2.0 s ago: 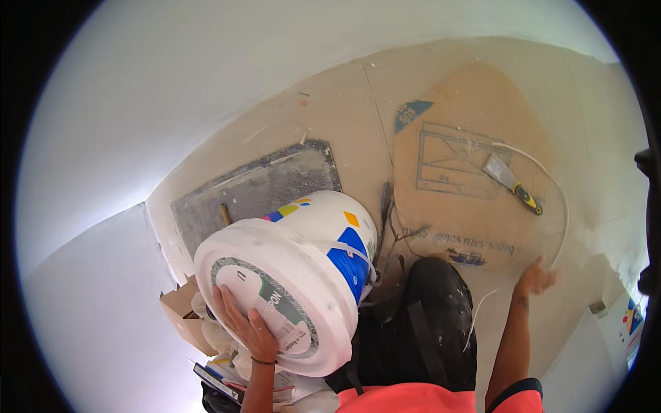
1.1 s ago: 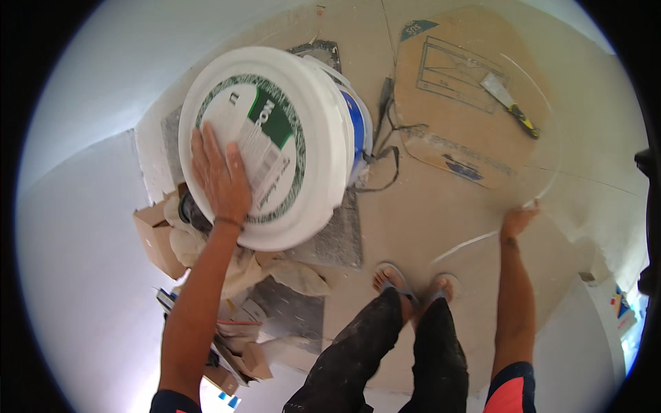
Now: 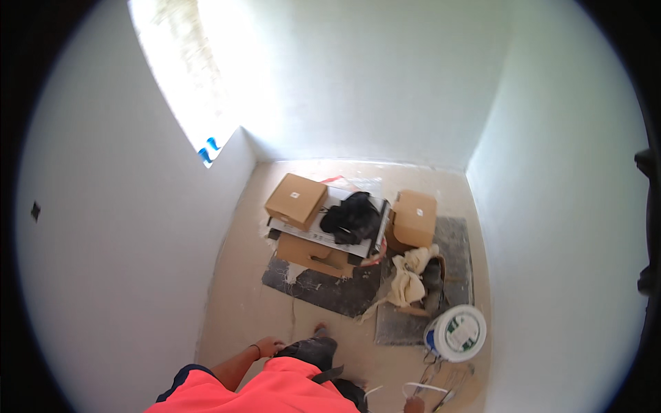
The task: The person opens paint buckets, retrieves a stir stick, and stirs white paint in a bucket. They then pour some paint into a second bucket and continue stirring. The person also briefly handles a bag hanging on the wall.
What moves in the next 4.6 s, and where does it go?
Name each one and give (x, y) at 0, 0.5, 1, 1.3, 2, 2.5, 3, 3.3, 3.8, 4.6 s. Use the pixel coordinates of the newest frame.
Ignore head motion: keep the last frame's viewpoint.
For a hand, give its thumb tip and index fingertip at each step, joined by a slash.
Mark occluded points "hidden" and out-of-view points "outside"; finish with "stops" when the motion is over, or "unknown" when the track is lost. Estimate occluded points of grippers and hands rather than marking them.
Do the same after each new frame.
white plastic seal strip: (418, 387) (220, 258) (180, 266) (181, 312) outside outside hidden hidden hidden hidden
left hand: (283, 348)/(283, 349) (256, 267)/(254, 246) (156, 270)/(163, 267) (175, 344)/(175, 357) outside outside unknown
right hand: (402, 399)/(406, 399) (243, 257)/(247, 256) (202, 271)/(204, 272) (190, 286)/(196, 285) outside outside unknown

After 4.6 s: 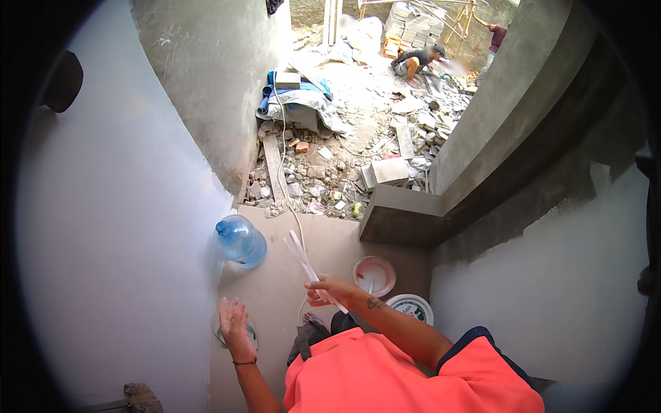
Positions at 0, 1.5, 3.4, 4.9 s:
left hand: (234, 309)/(225, 299) (344, 311)/(341, 310) (510, 355)/(507, 355) (541, 368)/(538, 366)
right hand: (310, 282)/(312, 286) outside outside (528, 396)/(525, 400)

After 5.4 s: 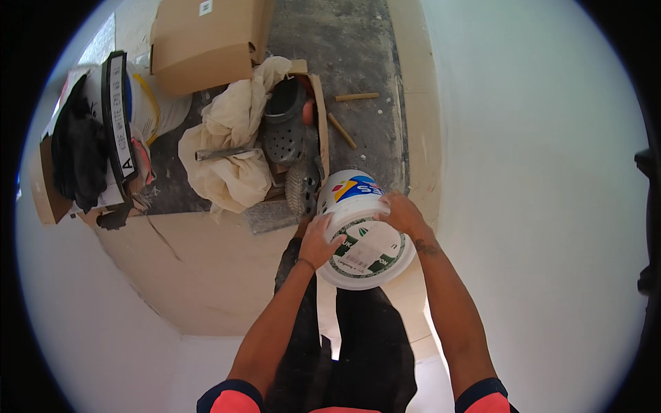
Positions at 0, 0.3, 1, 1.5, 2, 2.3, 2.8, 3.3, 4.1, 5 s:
left hand: (344, 237)/(331, 215) (360, 222)/(352, 203) (382, 223)/(377, 203) (378, 227)/(375, 202) (382, 263)/(391, 250) (380, 268)/(394, 254) stops
right hand: (377, 218)/(383, 201) (382, 218)/(386, 204) (391, 224)/(394, 207) (388, 225)/(394, 213) (394, 230)/(402, 216) (393, 231)/(405, 221) (389, 218)/(401, 223) (392, 222)/(406, 225) (397, 215)/(409, 222) (403, 238)/(406, 241)

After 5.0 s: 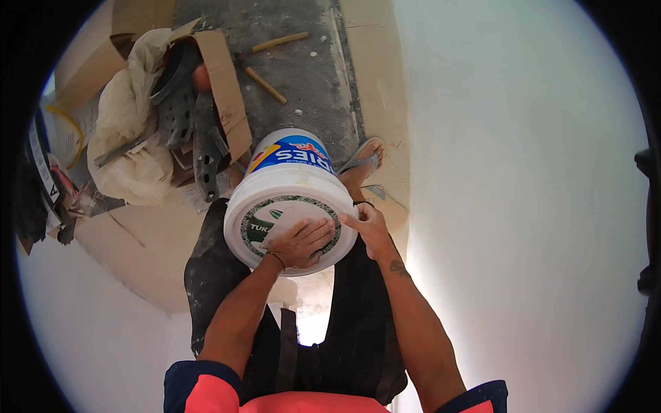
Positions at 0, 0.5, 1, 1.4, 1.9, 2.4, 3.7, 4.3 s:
left hand: (318, 253)/(333, 234) (320, 252)/(332, 233) (317, 252)/(332, 235) (313, 240)/(321, 222) (311, 240)/(318, 222) (309, 240)/(315, 222) (311, 225)/(322, 207) (273, 76)/(267, 80)
right hand: (340, 215)/(349, 216) (346, 217)/(356, 219) (369, 229)/(375, 221) (359, 232)/(351, 237) (358, 230)/(347, 239) (349, 235)/(338, 235) (378, 284)/(390, 266) (365, 307)/(391, 288)

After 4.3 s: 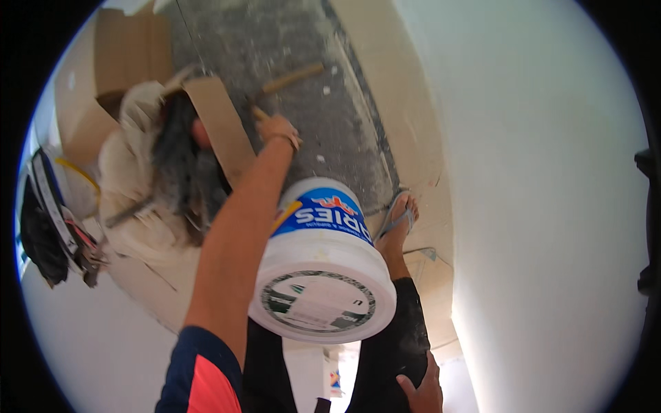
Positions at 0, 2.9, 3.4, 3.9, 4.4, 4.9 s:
pincers with tan handles: (275, 95) outside outside outside outside outside
left hand: (287, 119)/(282, 125) outside outside outside outside outside
right hand: (402, 377)/(433, 352) outside outside outside outside outside

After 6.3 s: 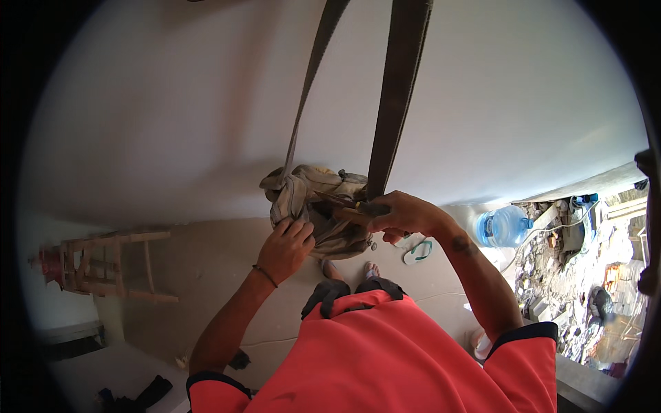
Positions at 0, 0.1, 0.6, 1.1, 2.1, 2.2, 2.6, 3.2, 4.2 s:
pincers with tan handles: (346, 211) (341, 210) (335, 206) (335, 229) (343, 196) (340, 215) (359, 198) (373, 200) hidden
putty knife with yellow and black handle: (366, 209) (355, 210) (349, 204) (410, 225) (397, 200) (398, 202) (412, 208) (414, 208) (342, 203)
khaki shoulder bag: (320, 210) (319, 209) (320, 206) (314, 192) (325, 203) (327, 204) (338, 205) (348, 204) (359, 196)
left hand: (309, 245)/(307, 240) (310, 246)/(309, 241) (322, 242)/(320, 238) (316, 223)/(319, 209) (322, 203)/(332, 185) (321, 209)/(327, 200) (334, 195)/(333, 192) (357, 202)/(354, 193) (345, 202)/(342, 200)
right hand: (368, 227)/(374, 223) (357, 229)/(362, 225) (341, 212)/(347, 208) (402, 232)/(410, 228) (375, 212)/(376, 214) (375, 216)/(376, 217) (388, 219)/(391, 218) (395, 221)/(398, 217) (353, 178)/(350, 169)

